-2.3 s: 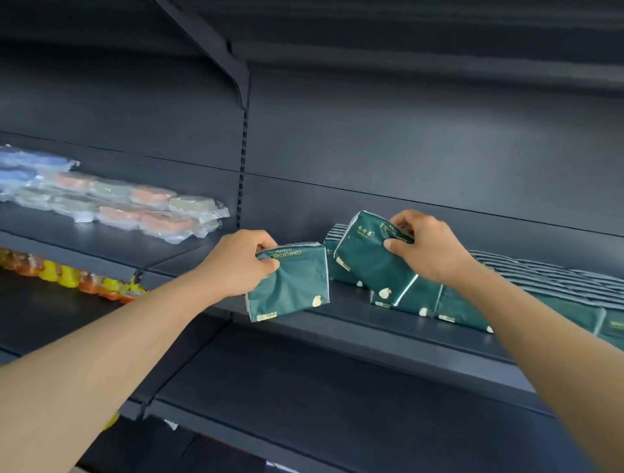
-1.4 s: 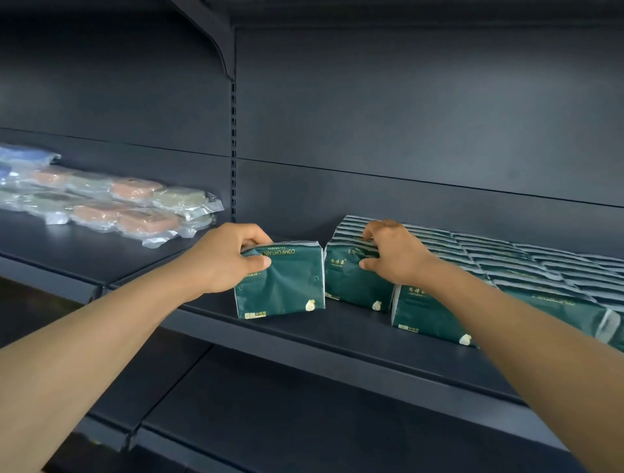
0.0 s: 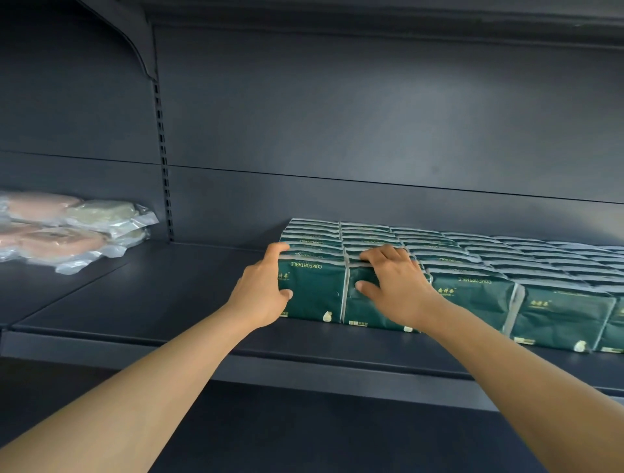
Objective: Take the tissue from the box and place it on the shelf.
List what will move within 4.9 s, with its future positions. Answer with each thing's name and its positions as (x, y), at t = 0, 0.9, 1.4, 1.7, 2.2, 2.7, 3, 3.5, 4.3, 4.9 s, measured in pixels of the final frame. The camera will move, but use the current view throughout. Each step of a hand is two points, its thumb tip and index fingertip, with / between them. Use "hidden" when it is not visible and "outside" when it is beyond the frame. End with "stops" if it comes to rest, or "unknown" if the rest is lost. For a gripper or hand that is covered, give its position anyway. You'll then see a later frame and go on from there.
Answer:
left hand: (288, 288)/(289, 243) (585, 428)/(578, 377) outside outside outside outside outside outside outside outside
right hand: (355, 276)/(359, 246) outside outside unknown

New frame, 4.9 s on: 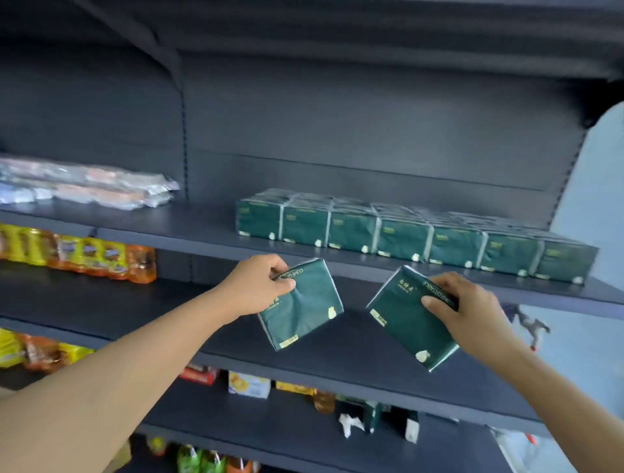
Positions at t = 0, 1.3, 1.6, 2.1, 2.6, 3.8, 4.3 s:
green tissue pack: (300, 304) (203, 189) (205, 189) (208, 192) (239, 195) stops
green tissue pack: (413, 318) (232, 163) (236, 178) (237, 187) (243, 178) stops
left hand: (294, 280)/(292, 281) (199, 178)/(197, 176) (202, 179)/(202, 176) (206, 185)/(205, 181) (240, 188)/(241, 185) (243, 174)/(245, 166) (311, 199)/(316, 191)
right hand: (427, 294)/(424, 287) (246, 160)/(248, 156) (249, 179)/(251, 175) (254, 191)/(257, 180) (267, 175)/(269, 167) (274, 168)/(280, 158) (336, 212)/(345, 196)

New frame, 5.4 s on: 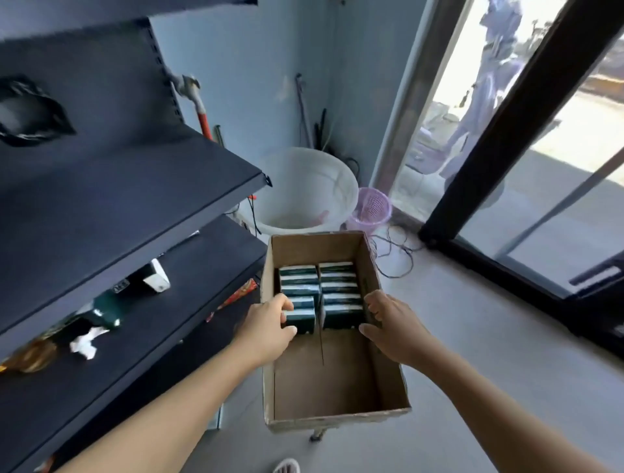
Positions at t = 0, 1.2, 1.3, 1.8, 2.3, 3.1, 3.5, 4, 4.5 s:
green tissue pack: (297, 321) (302, 322) (303, 321) (290, 284) (183, 241) hidden hidden hidden hidden
green tissue pack: (342, 316) (336, 315) (336, 315) (343, 278) (311, 208) hidden hidden hidden hidden
left hand: (294, 325)/(294, 306) (281, 337)/(290, 320) (290, 328)/(295, 311) (281, 272)/(275, 265) (143, 214)/(144, 220) unknown
right hand: (359, 321)/(362, 297) (350, 315)/(343, 303) (348, 314)/(343, 303) (351, 262)/(345, 253) (320, 167)/(315, 161) unknown

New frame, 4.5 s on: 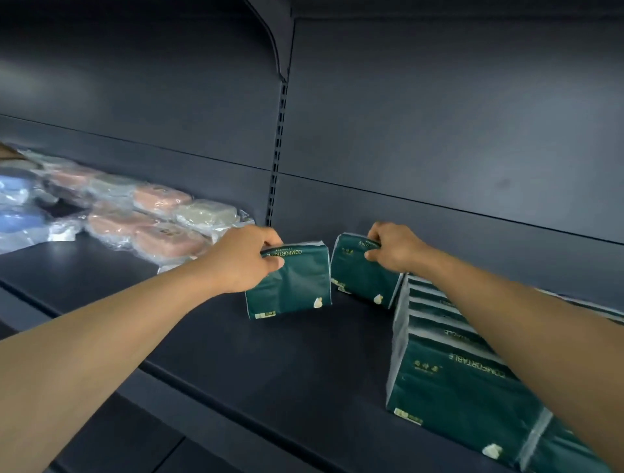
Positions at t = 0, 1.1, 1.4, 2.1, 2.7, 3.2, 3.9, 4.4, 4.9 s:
green tissue pack: (289, 281) (367, 292) (369, 293) (361, 291) stops
green tissue pack: (366, 270) (375, 260) stops
left hand: (284, 258)/(285, 255) (359, 282)/(362, 237) (352, 291)/(354, 248) (399, 261)/(398, 231) unknown
right hand: (365, 250)/(369, 241) (422, 267)/(430, 237) (427, 273)/(436, 244) (510, 283)/(526, 248) unknown

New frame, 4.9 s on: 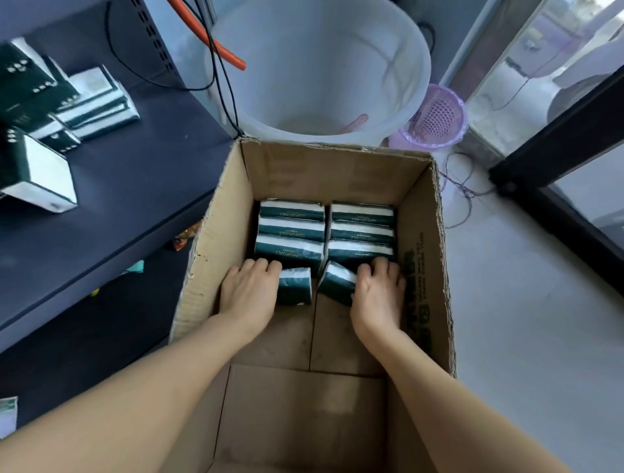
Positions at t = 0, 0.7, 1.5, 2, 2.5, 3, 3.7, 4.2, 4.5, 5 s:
green tissue pack: (288, 286) outside hidden hidden hidden hidden hidden hidden hidden hidden
green tissue pack: (344, 283) (251, 173) hidden hidden hidden hidden hidden hidden hidden hidden
left hand: (265, 281)/(277, 259) outside unknown
right hand: (367, 289)/(364, 272) (271, 103)/(276, 43) unknown

